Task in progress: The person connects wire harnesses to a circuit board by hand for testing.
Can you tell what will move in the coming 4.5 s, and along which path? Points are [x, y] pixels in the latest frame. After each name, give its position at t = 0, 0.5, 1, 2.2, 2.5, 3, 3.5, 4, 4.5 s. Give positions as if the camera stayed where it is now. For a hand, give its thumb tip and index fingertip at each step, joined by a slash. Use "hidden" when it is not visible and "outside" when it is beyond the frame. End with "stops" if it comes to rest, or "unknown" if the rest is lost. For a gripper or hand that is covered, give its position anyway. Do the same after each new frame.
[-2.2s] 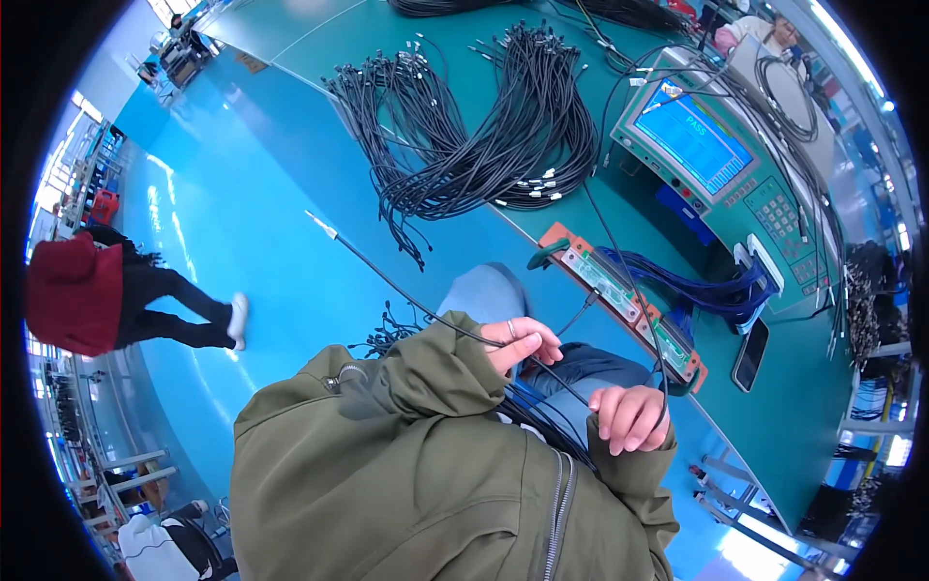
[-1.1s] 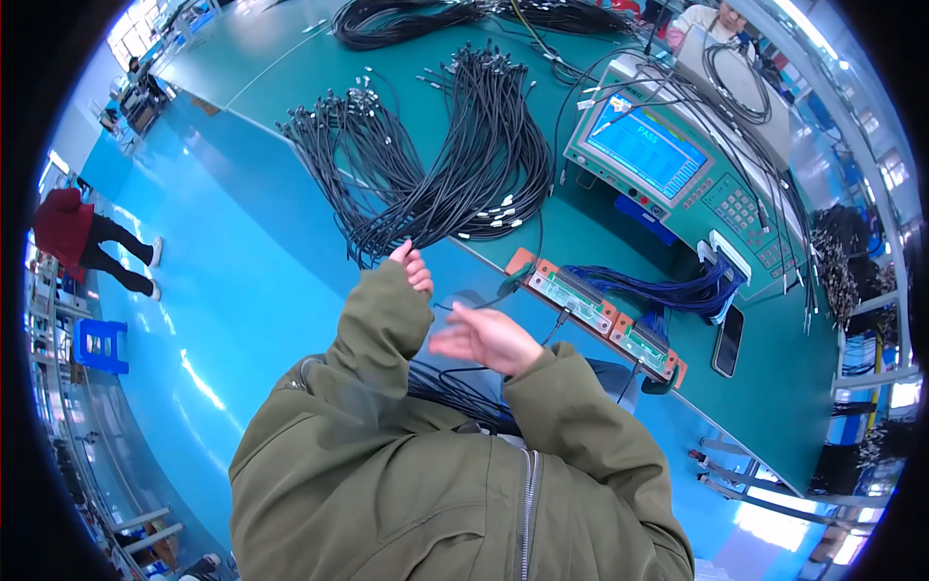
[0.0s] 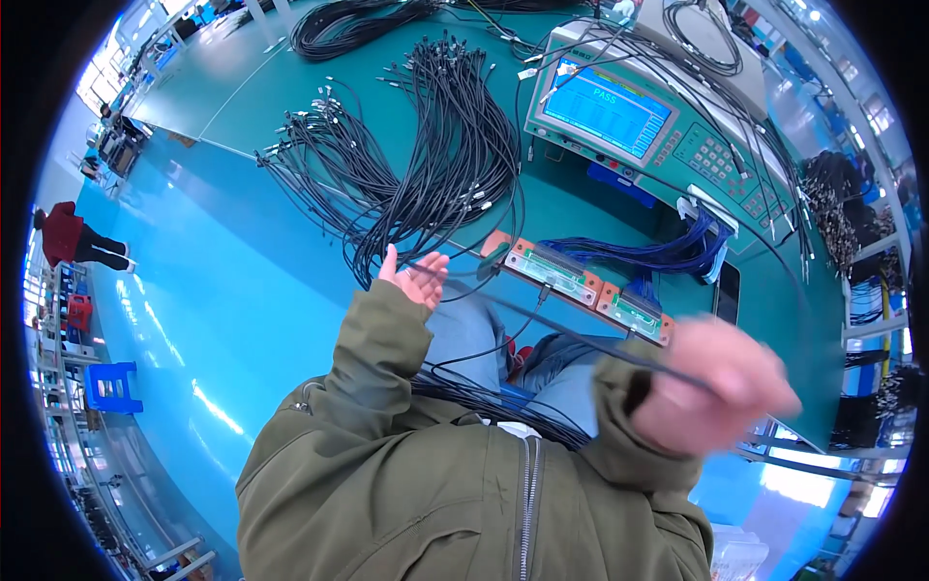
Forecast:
black cable with end connectors: [472, 356] [472, 356] [472, 356] [537, 415] [538, 414] [536, 414] [532, 415] [529, 416] hidden
black cable with end connectors: [566, 331] [607, 421] [532, 414] [553, 422] [553, 421] [552, 418] [552, 413] [546, 420] [546, 420]
left hand: [397, 247]/[433, 259] [465, 311]/[483, 313] [282, 287]/[294, 287] [536, 283]/[541, 300] [536, 313]/[537, 333] [530, 299]/[533, 318] [531, 288]/[531, 310] [386, 321]/[393, 311] [361, 327]/[352, 326]
right hand: [769, 390]/[749, 410] [821, 469]/[820, 454] [779, 456]/[779, 455] [615, 354]/[601, 359] [624, 344]/[611, 350] [627, 344]/[613, 349] [628, 339]/[614, 345] [707, 435]/[710, 428] [684, 486]/[697, 482]

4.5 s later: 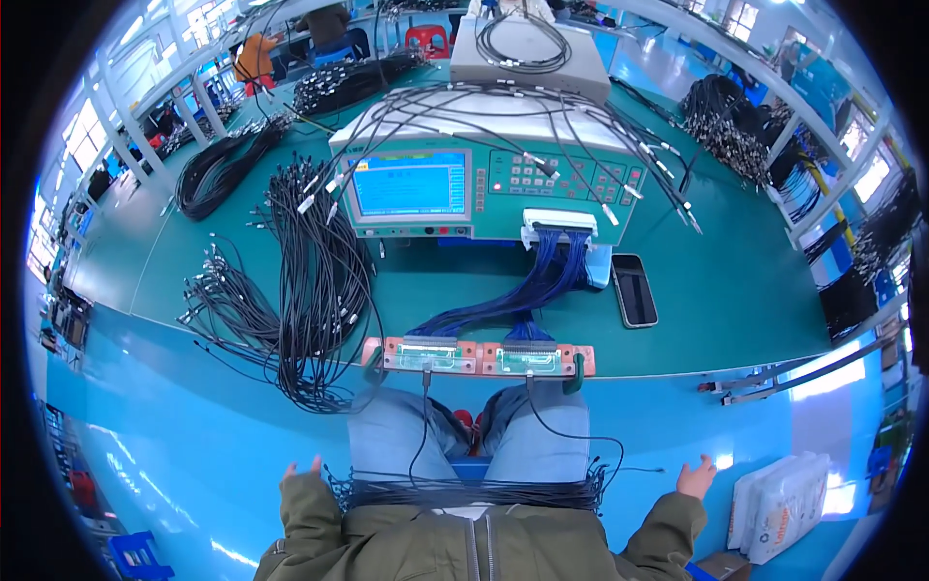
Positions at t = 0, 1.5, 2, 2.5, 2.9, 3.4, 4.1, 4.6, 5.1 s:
black cable with end connectors: [501, 482] [501, 482] [501, 482] [501, 482] [489, 477] stops
black cable with end connectors: hidden [496, 484] [534, 506] [480, 484] [487, 469] [489, 465] [488, 465] [488, 465] [495, 463]
left hand: [309, 452]/[304, 453] [320, 372]/[322, 369] [309, 432]/[323, 427] [252, 415]/[260, 414] [402, 381]/[417, 388] [416, 367]/[430, 381] [426, 380]/[434, 398] [429, 381]/[436, 400] [427, 372]/[438, 388]
right hand: [690, 472]/[702, 461] [780, 460]/[769, 482] [797, 471]/[795, 468] [762, 412]/[757, 400] [535, 380]/[523, 387] [534, 390]/[523, 399] [538, 380]/[526, 389] [535, 382]/[523, 390] [544, 389]/[535, 405]

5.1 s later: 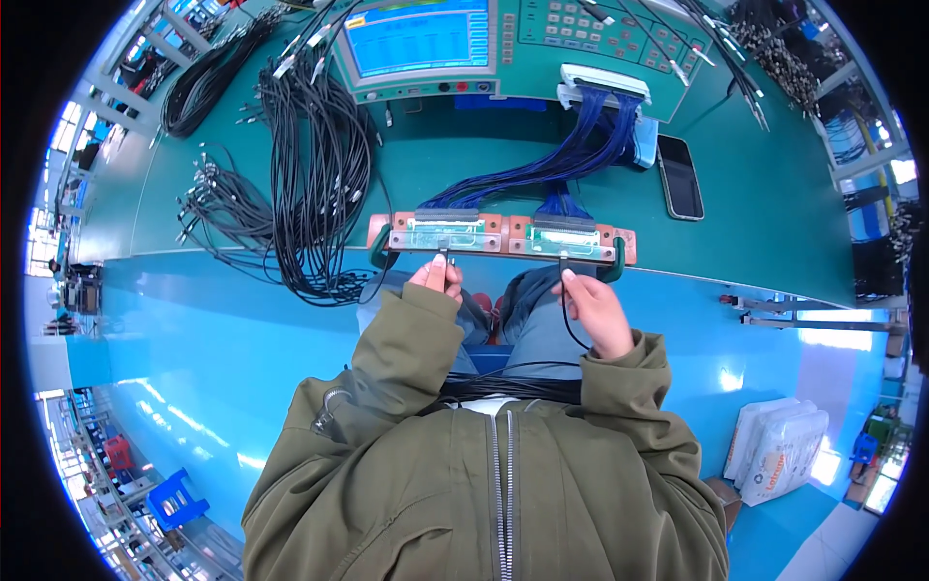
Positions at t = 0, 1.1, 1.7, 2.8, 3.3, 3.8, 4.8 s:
black cable with end connectors: [515, 365] [496, 380] stops
black cable with white tip: hidden [377, 281] [382, 292] [441, 427] [490, 380] [500, 385] [440, 433]
left hand: [439, 257]/[451, 275] [351, 292]/[359, 292] [384, 363]/[408, 354] [211, 342]/[214, 359] [214, 339]/[223, 332] [423, 276]/[431, 287] [113, 388]/[115, 360]
right hand: [571, 279]/[560, 297] [659, 171]/[695, 165] [664, 169]/[696, 165] [829, 343]/[833, 354] [808, 407]/[808, 396] [571, 270]/[551, 271] [860, 403]/[865, 404]

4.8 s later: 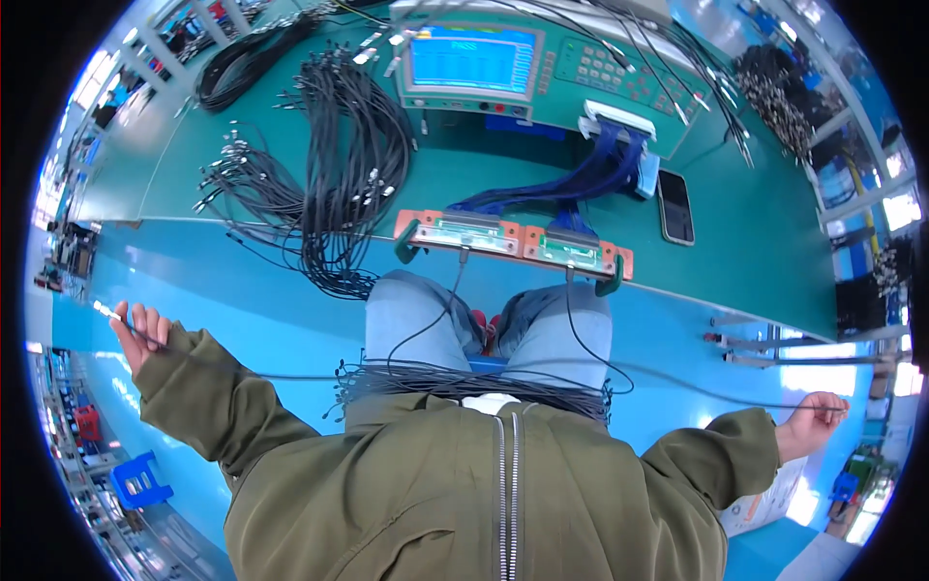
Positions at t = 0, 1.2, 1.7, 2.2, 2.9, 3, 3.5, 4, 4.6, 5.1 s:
black cable with white tip: [486, 366] [320, 237] hidden hidden hidden hidden hidden hidden hidden hidden
black cable with end connectors: hidden hidden hidden hidden hidden hidden [311, 225] [430, 305] [437, 373] [460, 402]
left hand: [112, 326]/[120, 299] [274, 236]/[278, 220] [319, 242]/[314, 232] [313, 233]/[310, 227] [316, 229]/[314, 224] [313, 229]/[312, 227] [295, 221]/[296, 224] [356, 333]/[356, 333] [233, 338]/[236, 336] [212, 363]/[223, 353]
right hand: [841, 410]/[846, 409] outside unknown

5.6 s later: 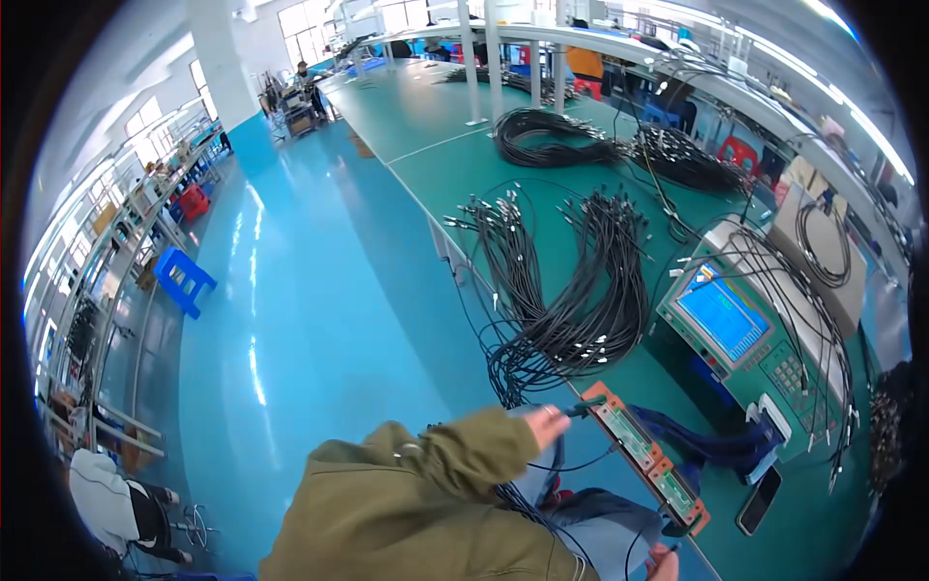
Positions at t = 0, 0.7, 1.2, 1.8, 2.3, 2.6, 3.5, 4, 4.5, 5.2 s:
black cable with end connectors: [559, 530] [582, 532] [597, 532] [597, 533] [599, 532] [564, 534] hidden hidden hidden hidden
black cable with end connectors: [544, 501] [573, 548] [598, 522] [600, 520] [605, 516] [536, 515] stops
black cable with end connectors: hidden hidden hidden hidden hidden hidden [507, 354] [520, 347] [641, 491] [549, 529]
left hand: [563, 420]/[561, 421] [619, 449]/[614, 464] [594, 449]/[588, 465] [594, 450]/[588, 464] [595, 441]/[592, 458] [548, 429]/[547, 436] [487, 332]/[494, 354] [487, 335]/[483, 344] [539, 415]/[550, 430] [417, 324]/[425, 331]
right hand: [673, 560]/[660, 556] [649, 519]/[636, 521] [652, 510]/[638, 517] [654, 509]/[639, 513] [658, 507]/[644, 506] outside/[674, 576] outside [691, 558]/[695, 542] [763, 526]/[746, 540] outside

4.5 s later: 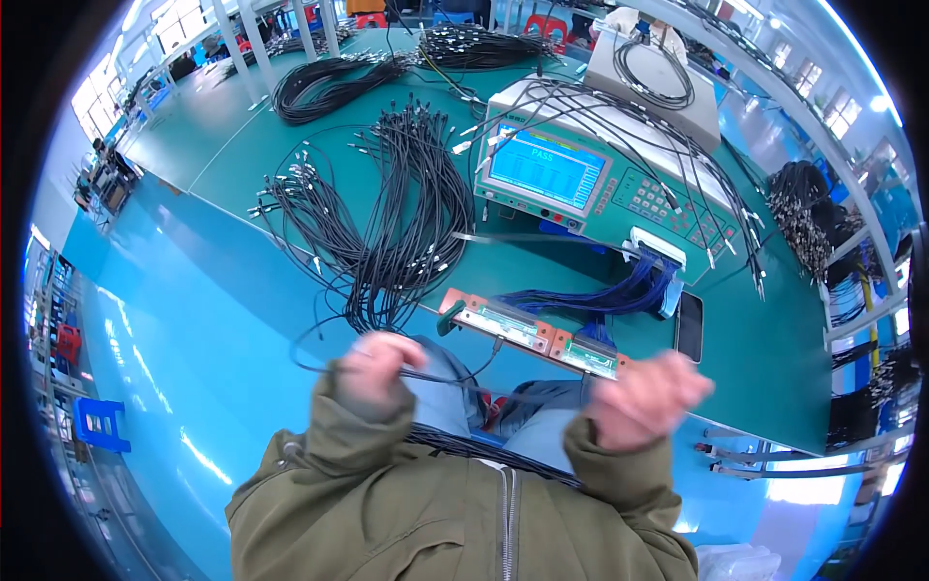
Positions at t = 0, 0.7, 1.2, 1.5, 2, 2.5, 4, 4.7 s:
black cable with end connectors: [472, 443] [472, 443] [502, 456] [503, 458] [496, 456] [494, 455] hidden hidden
black cable with end connectors: [515, 398] [478, 460] [505, 483] [514, 480] [508, 475] [508, 472] [472, 420] [472, 420]
left hand: [398, 355]/[415, 364] [271, 323]/[281, 325] [491, 343]/[494, 352] [483, 352]/[489, 366] [482, 350]/[488, 364] [484, 347]/[490, 359] [340, 265]/[337, 261] [373, 337]/[408, 344]
right hand: [702, 372]/[689, 394] [740, 464]/[735, 454] [581, 386]/[566, 395] [581, 382]/[568, 392] [580, 383]/[566, 391] [584, 377]/[569, 386] [678, 425]/[667, 434] [597, 378]/[577, 412]

